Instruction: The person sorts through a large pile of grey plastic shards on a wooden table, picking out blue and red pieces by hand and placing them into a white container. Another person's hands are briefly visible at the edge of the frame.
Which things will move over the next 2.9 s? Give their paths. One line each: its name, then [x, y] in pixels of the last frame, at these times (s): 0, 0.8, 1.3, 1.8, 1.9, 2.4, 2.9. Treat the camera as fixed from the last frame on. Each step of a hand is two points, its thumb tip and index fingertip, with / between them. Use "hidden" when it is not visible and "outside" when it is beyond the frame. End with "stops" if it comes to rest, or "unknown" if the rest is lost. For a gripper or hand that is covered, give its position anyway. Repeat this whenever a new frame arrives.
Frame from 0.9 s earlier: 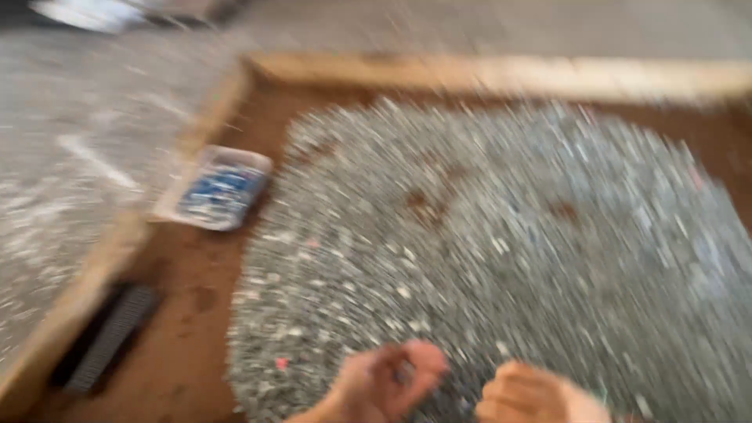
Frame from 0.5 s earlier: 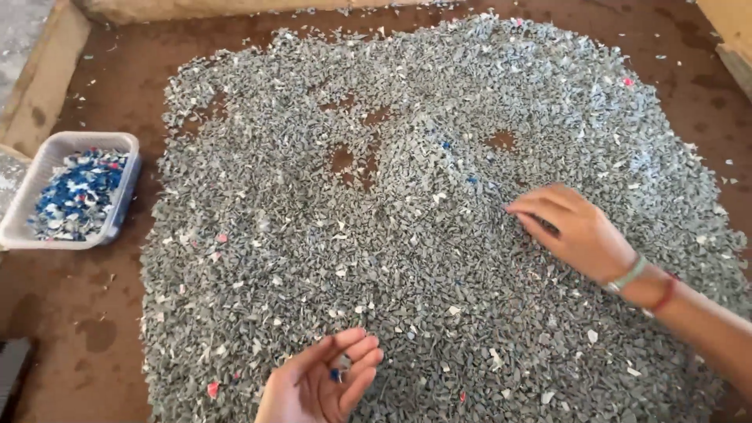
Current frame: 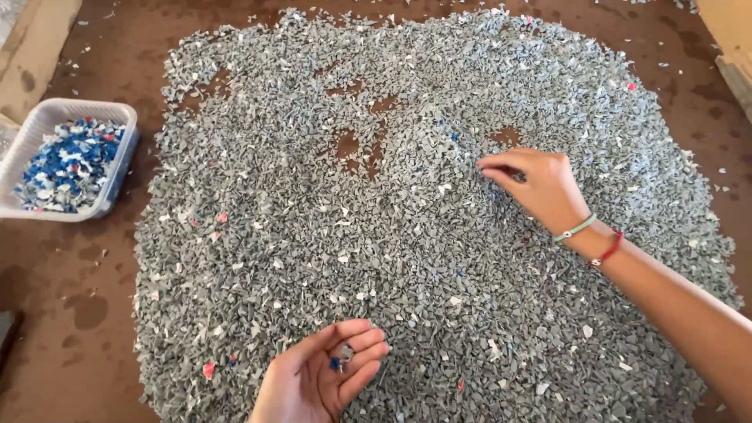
small bunch of blue and grey shards: [340, 358] [371, 407] [371, 392] [369, 386] [368, 385] [363, 383] [356, 396]
small grey-blue plastic shard: hidden hidden hidden [449, 111] [458, 105] [411, 349] [418, 360]
left hand: [332, 327]/[370, 326] [374, 371]/[415, 377] [363, 367]/[404, 367] [358, 361]/[398, 363] [357, 360]/[398, 362] [363, 347]/[404, 348] [362, 365]/[407, 362]
right hand: [484, 171]/[480, 165] [455, 269]/[454, 268] [446, 129]/[431, 119] [449, 117]/[449, 111] [466, 109]/[459, 100] [425, 355]/[414, 346] [425, 369]/[411, 356]

